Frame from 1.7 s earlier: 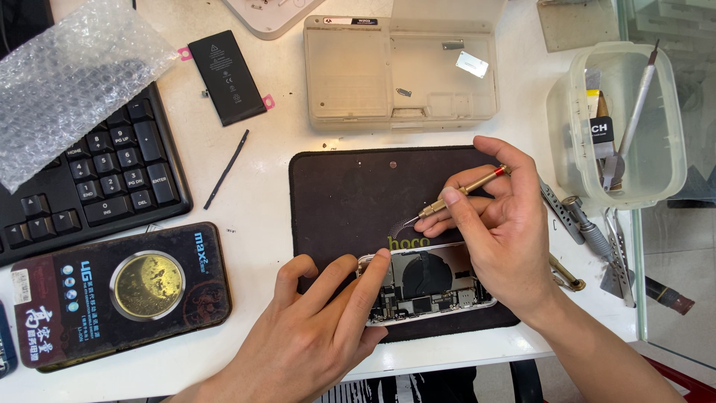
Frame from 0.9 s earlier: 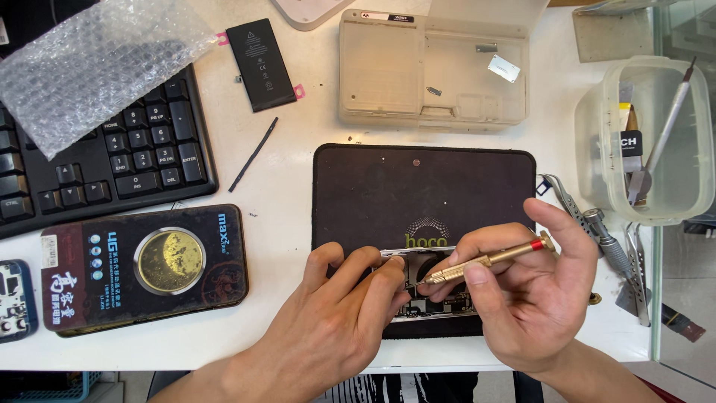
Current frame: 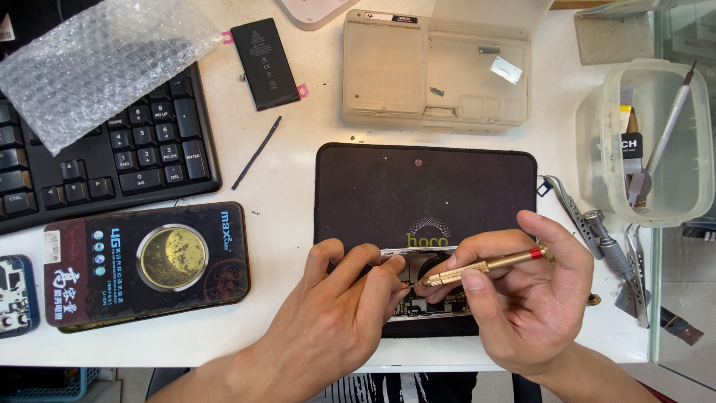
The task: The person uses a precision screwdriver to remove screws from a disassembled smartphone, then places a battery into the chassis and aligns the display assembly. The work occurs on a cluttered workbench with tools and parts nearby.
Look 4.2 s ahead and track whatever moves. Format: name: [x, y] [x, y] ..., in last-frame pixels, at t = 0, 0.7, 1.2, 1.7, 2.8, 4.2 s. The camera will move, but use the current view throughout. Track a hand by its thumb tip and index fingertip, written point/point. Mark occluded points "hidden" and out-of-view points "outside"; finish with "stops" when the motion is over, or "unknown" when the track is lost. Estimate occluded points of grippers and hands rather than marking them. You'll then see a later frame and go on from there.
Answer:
gold precision screwdriver with red ring: [483, 266] [483, 267] [491, 271] [466, 273] [457, 288] [474, 169]
left hand: [406, 300]/[390, 276] [405, 300]/[388, 275] [406, 302]/[392, 273] [391, 298]/[394, 262] [385, 304]/[390, 268] [378, 301]/[388, 263]
right hand: [476, 272]/[529, 210] [475, 273]/[526, 212] [484, 275]/[551, 215] [447, 279]/[480, 246] [415, 296]/[423, 283] [467, 175]/[510, 132]

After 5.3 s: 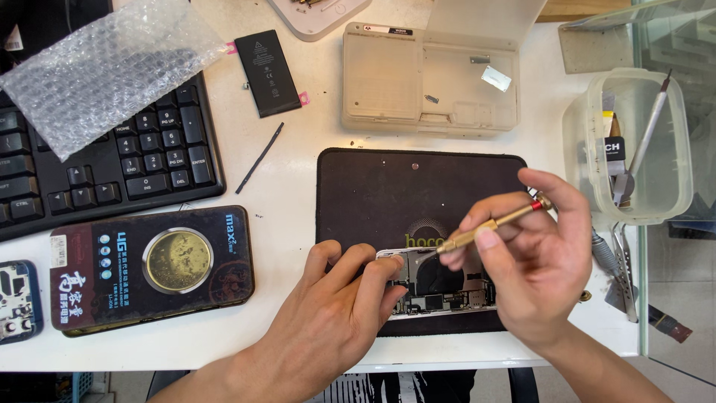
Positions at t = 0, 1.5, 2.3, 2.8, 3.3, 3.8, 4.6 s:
gold precision screwdriver with red ring: [488, 227] [473, 249] [471, 250] [469, 251] [469, 252] [472, 255] [447, 275]
left hand: [404, 303]/[393, 265] [397, 296]/[390, 272] [392, 296]/[393, 273] [391, 296]/[391, 273] [390, 297]/[391, 271] [393, 297]/[391, 270] [384, 290]/[386, 236]
right hand: [487, 231]/[528, 172] [464, 258]/[502, 198] [463, 258]/[500, 198] [461, 259]/[499, 198] [463, 260]/[498, 200] [466, 261]/[503, 204] [435, 281]/[459, 257]

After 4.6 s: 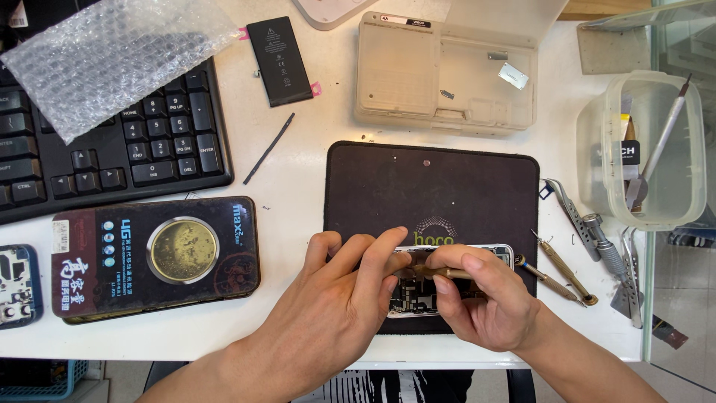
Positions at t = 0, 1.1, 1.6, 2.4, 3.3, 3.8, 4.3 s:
gold precision screwdriver with red ring: [456, 273] [444, 304] [462, 291] [438, 301] [524, 213] [511, 205] [483, 177]
left hand: [392, 287]/[397, 232] [386, 287]/[394, 236] [386, 288]/[394, 240] [388, 290]/[396, 237] [393, 333]/[392, 285] [397, 331]/[385, 245] [399, 335]/[386, 256]
right hand: [442, 279]/[471, 256] [420, 309]/[419, 305] [412, 294]/[421, 286] [416, 298]/[417, 301] [513, 215]/[581, 153] [507, 208]/[568, 141] [487, 181]/[511, 131]

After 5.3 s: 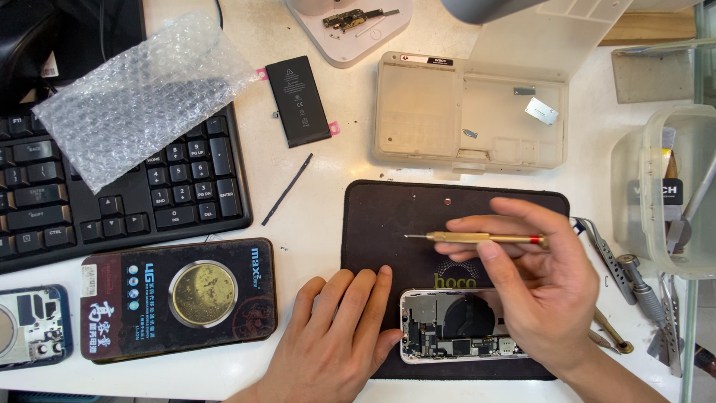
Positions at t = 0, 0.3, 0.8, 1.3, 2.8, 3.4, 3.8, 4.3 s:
gold precision screwdriver with red ring: [479, 237] [453, 237] [465, 247] [465, 283] [463, 290] [461, 300] [456, 323] [452, 315]
left hand: [401, 339]/[384, 279] [401, 340]/[384, 278] [386, 322]/[377, 279] [393, 317]/[383, 301] [388, 324]/[384, 307] [387, 319]/[386, 293] [415, 391]/[397, 285] [417, 377]/[404, 284]
right hand: [488, 244]/[496, 202] [469, 245]/[458, 213] [483, 251]/[479, 212] [481, 277]/[475, 232] [477, 286]/[471, 241] [463, 306]/[473, 253] [460, 333]/[482, 305] [452, 324]/[467, 293]

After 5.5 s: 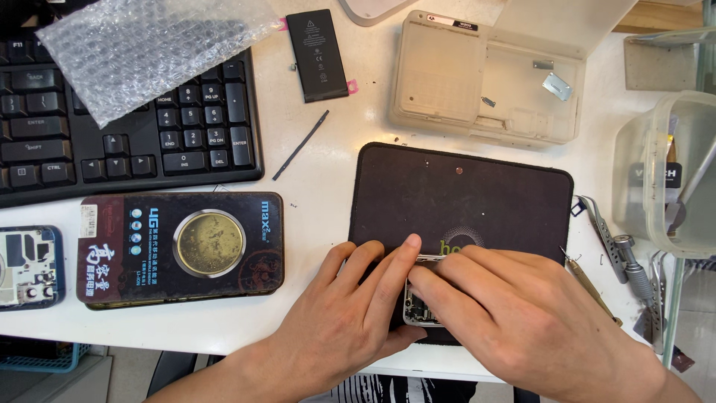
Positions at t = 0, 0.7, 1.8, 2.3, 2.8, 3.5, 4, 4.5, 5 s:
gold precision screwdriver with red ring: hidden hidden hidden [597, 278] [561, 266] [555, 237] stops
open white smartphone chassis: [464, 293] [462, 295] [460, 298] [479, 311] [492, 361] [469, 353] [470, 378] stops
left hand: [418, 338]/[410, 240] [419, 339]/[404, 238] [420, 335]/[396, 234] [417, 343]/[429, 258] [437, 396]/[425, 289] [424, 364]/[409, 266] outside/[425, 267] outside/[440, 289] outside/[446, 292]
right hand: [443, 308]/[425, 265] [448, 306]/[426, 267] [441, 312]/[422, 281] [600, 292]/[617, 287] [565, 288]/[561, 265] outside/[470, 287] outside/[509, 316] outside/[494, 318] outside/[490, 315]

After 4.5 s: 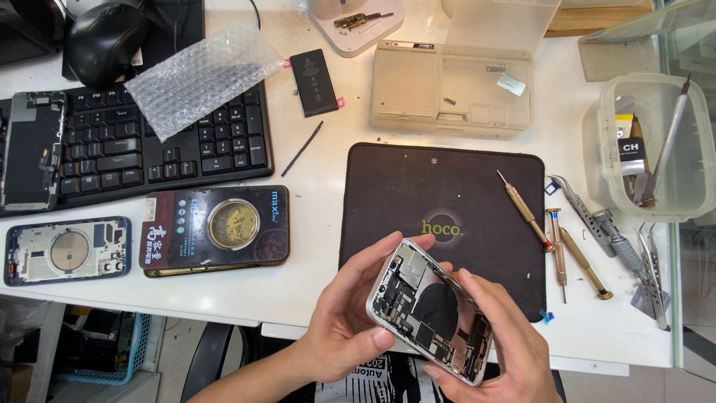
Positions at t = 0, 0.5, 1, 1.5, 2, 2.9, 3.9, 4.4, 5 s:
open white smartphone chassis: [431, 311] [431, 306] [438, 296] [443, 312] [439, 267] [431, 247] [429, 230] stops
small dark metal bracket: [450, 101] [450, 101] [450, 101] [450, 101] [450, 101] [446, 104] [430, 302] stops
left hand: [389, 329]/[399, 232] [394, 334]/[402, 232] [402, 316]/[409, 250] [404, 290]/[418, 240] [403, 319]/[397, 285] [415, 319]/[395, 249] [415, 298]/[416, 278] [428, 297]/[425, 301] [418, 287]/[421, 298]
right hand: [425, 359]/[464, 272] [431, 358]/[458, 267] [430, 345]/[460, 258] [440, 366]/[470, 276] [417, 311]/[480, 262] [450, 92]/[454, 80] [444, 289]/[437, 267] [441, 308]/[444, 285] [436, 304]/[438, 277]

